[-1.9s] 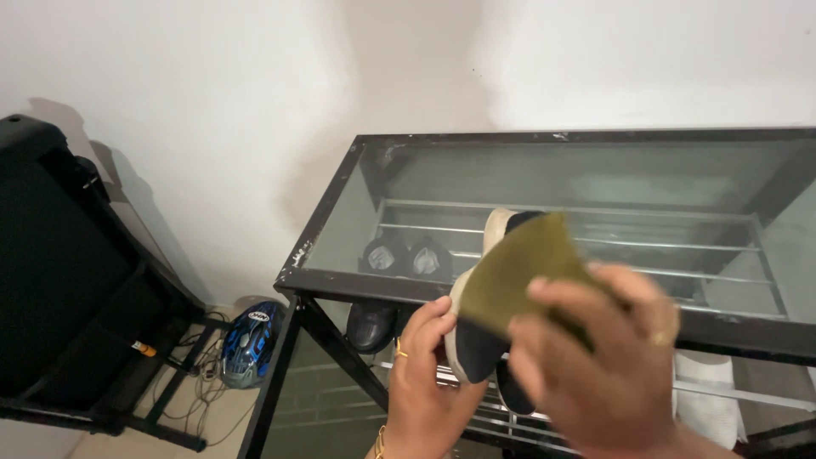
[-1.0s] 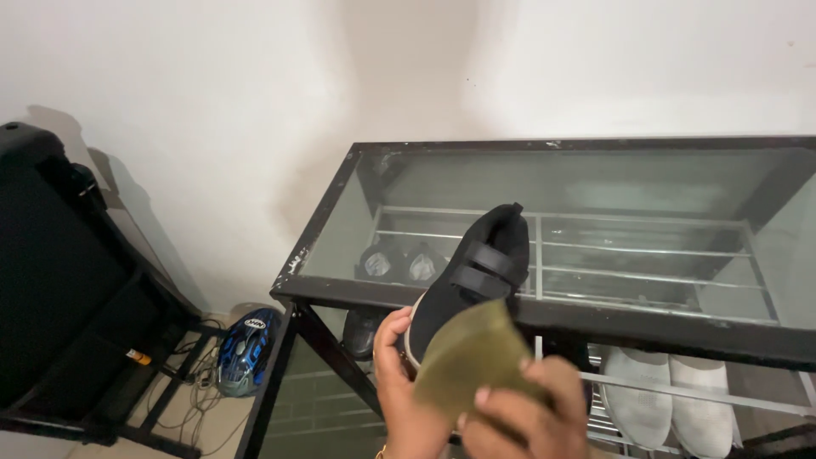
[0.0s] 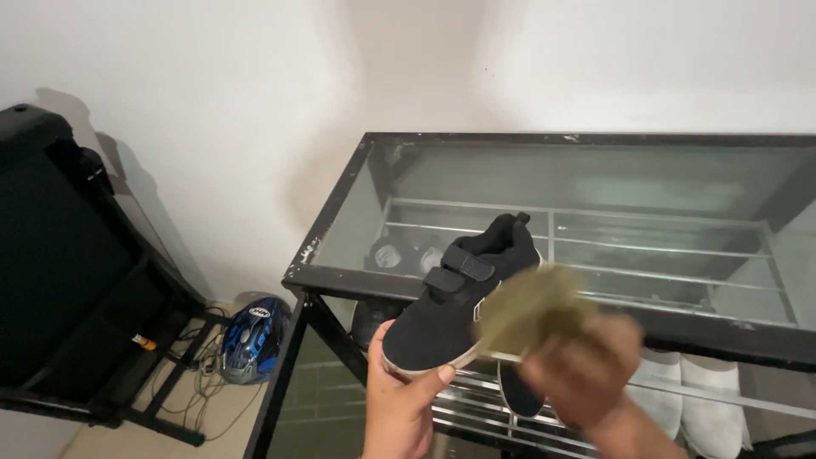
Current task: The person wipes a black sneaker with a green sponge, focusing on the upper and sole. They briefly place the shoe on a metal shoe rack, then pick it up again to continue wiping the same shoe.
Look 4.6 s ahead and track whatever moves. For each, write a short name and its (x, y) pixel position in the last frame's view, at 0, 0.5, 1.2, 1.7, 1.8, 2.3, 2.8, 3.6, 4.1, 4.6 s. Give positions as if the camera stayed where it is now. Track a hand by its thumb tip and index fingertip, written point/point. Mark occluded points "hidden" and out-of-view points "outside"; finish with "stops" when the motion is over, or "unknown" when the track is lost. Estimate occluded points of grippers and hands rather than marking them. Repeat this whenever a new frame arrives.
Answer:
black sneaker with velcro straps and beige sole: (462, 296) (465, 298) (458, 298) (462, 297) (458, 297) (462, 298) (462, 298) (464, 305) (498, 315) (502, 317)
olive green sponge: (533, 312) (611, 246) (558, 252) (582, 237) (549, 253) (576, 218) (563, 215) (571, 204) (559, 208) (588, 183)
left hand: (450, 372)/(402, 321) (441, 374)/(400, 322) (434, 370)/(400, 321) (432, 369)/(402, 322) (432, 369)/(402, 324) (431, 369)/(401, 325) (431, 369)/(401, 324) (448, 380)/(398, 321) (465, 383)/(438, 360) (466, 384)/(446, 360)
right hand: (531, 349)/(530, 367) (576, 287)/(586, 292) (557, 298)/(556, 304) (563, 270)/(583, 265) (556, 283)/(570, 271) (582, 244)/(588, 228) (566, 240)/(565, 226) (580, 223)/(575, 209) (577, 236)/(570, 217) (574, 233)/(566, 218)

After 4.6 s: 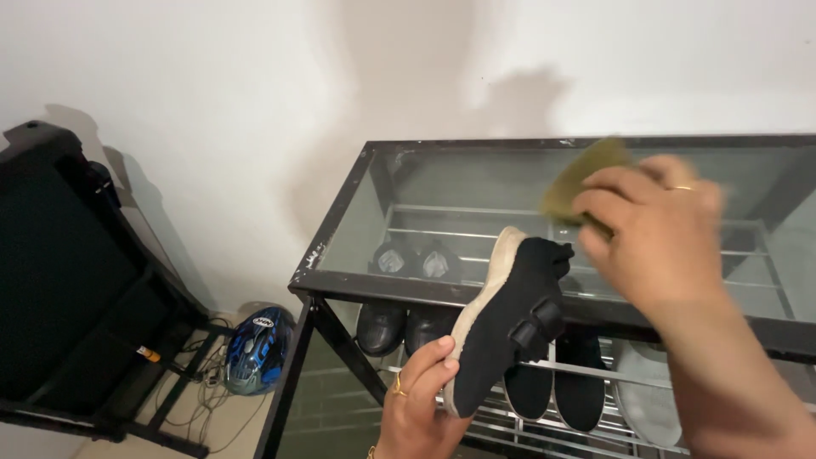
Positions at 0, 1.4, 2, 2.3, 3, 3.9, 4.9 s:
black sneaker with velcro straps and beige sole: (505, 320) (489, 344) (509, 321) (509, 320) (509, 320) (507, 319) (513, 323)
olive green sponge: (587, 185) (520, 272) (616, 222) (615, 230) (574, 172) (550, 231) (547, 185)
right hand: (575, 234)/(566, 219) (545, 308)/(533, 312) (603, 273)/(597, 267) (606, 289)/(598, 288) (555, 227)/(544, 208) (547, 281)/(540, 292) (544, 228)/(535, 213)

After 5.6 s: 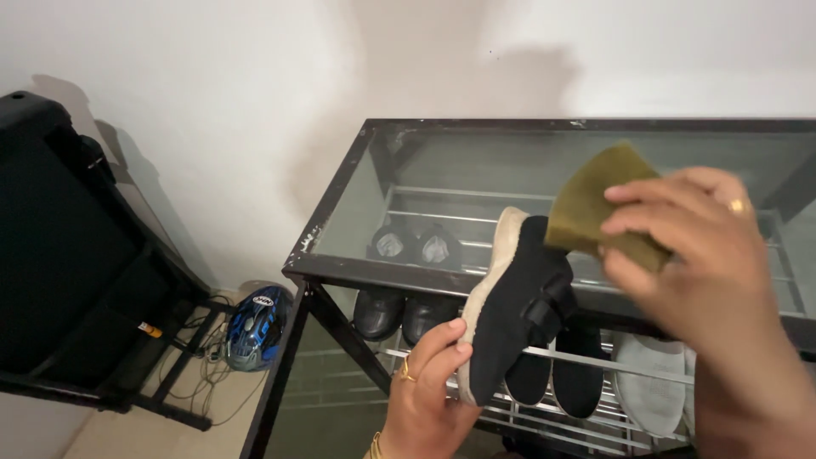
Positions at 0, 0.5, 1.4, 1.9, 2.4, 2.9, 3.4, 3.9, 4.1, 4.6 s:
black sneaker with velcro straps and beige sole: (516, 303) (493, 265) (470, 290) (486, 289) (491, 291) (501, 292) (493, 292) (483, 296) (486, 295) (478, 295)
olive green sponge: (603, 205) (504, 317) (554, 321) (519, 363) (586, 289) (697, 266) (607, 305) (566, 286) (621, 267) (538, 296)
left hand: (483, 368)/(463, 349) (488, 370)/(437, 334) (483, 369)/(408, 330) (483, 382)/(423, 327) (472, 371)/(428, 319) (468, 369)/(426, 319) (459, 369)/(426, 319) stops
right hand: (596, 260)/(596, 246) (523, 388)/(553, 350) (533, 378)/(543, 383) (529, 401)/(535, 405) (578, 354)/(585, 361) (648, 295)/(654, 310) (596, 337)/(617, 357) (573, 326)/(574, 343) (601, 319)/(612, 334) (548, 332)/(556, 337)

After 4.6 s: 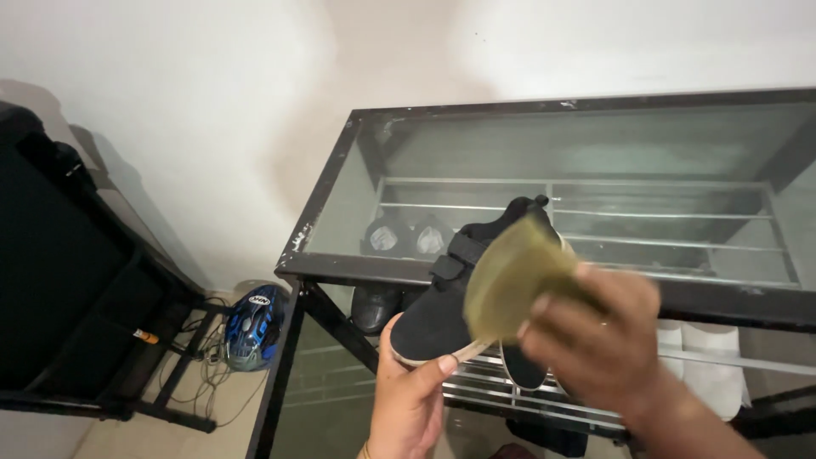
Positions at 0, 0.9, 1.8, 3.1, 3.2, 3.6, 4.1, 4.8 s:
black sneaker with velcro straps and beige sole: (463, 283) (483, 289) (499, 305) (530, 317) (522, 321) (519, 323) (531, 315) (533, 315)
olive green sponge: (520, 280) (593, 215) (603, 193) (646, 208) (596, 259) (599, 269) (668, 216) (699, 231)
left hand: (451, 363)/(414, 315) (455, 367)/(410, 310) (453, 363)/(410, 340) (480, 381)/(456, 380) (480, 382)/(457, 380) (482, 382)/(458, 380) (474, 385)/(459, 381) (477, 390)/(463, 381)
right hand: (532, 316)/(539, 321) (606, 236)/(611, 215) (617, 219)/(617, 195) (646, 249)/(647, 234) (619, 305)/(620, 274) (619, 318)/(624, 286) (648, 262)/(654, 252) (664, 261)/(665, 276)

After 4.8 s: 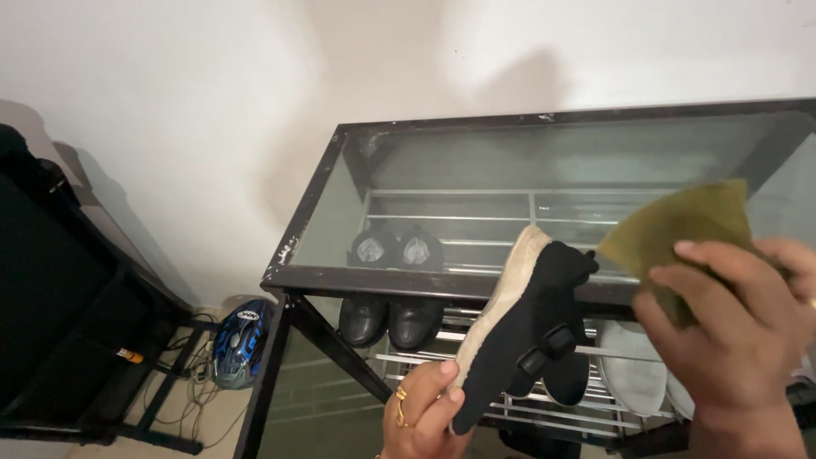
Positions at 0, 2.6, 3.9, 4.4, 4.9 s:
black sneaker with velcro straps and beige sole: (524, 325) (530, 324) (529, 324) (514, 321) (534, 284)
olive green sponge: (682, 240) (606, 212) (679, 271) (587, 285) (631, 192)
left hand: (470, 402)/(455, 394) (481, 403)/(476, 392) (483, 401)/(470, 386) (480, 392)/(464, 384) (495, 343)/(484, 320)
right hand: (650, 269)/(651, 285) (583, 286)/(585, 255) (653, 321)/(668, 333) (597, 330)/(605, 328) (633, 224)/(636, 211)

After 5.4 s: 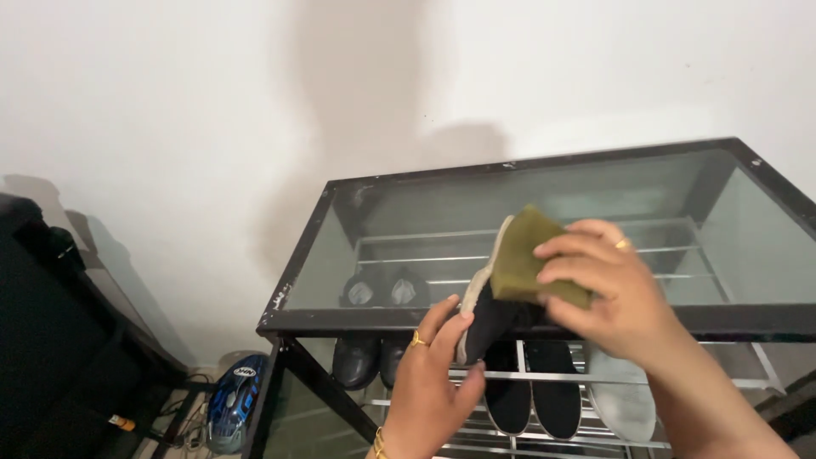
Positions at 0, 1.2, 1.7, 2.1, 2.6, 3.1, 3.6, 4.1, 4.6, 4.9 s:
black sneaker with velcro straps and beige sole: (495, 300) (496, 300) (500, 299) (509, 284) (495, 289) (511, 292) (503, 292) (481, 306) (476, 325) (472, 324)
olive green sponge: (533, 258) (565, 268) (571, 236) (488, 308) (547, 300) (539, 362) (553, 385) (537, 343) (545, 329) (542, 332)
left hand: (472, 368)/(470, 319) (435, 357)/(433, 321) (436, 357)/(434, 320) (433, 353)/(431, 317) (446, 358)/(434, 320) (441, 363)/(445, 323) (460, 341)/(442, 305) (437, 358)/(425, 328) (411, 363)/(417, 340) (406, 361)/(414, 339)
right hand: (547, 289)/(546, 272) (561, 310)/(567, 295) (573, 267)/(572, 251) (527, 313)/(542, 289) (536, 340)/(534, 340) (524, 407)/(531, 419) (557, 430)/(584, 405) (534, 391)/(537, 386) (546, 364)/(548, 373) (544, 367)/(548, 363)

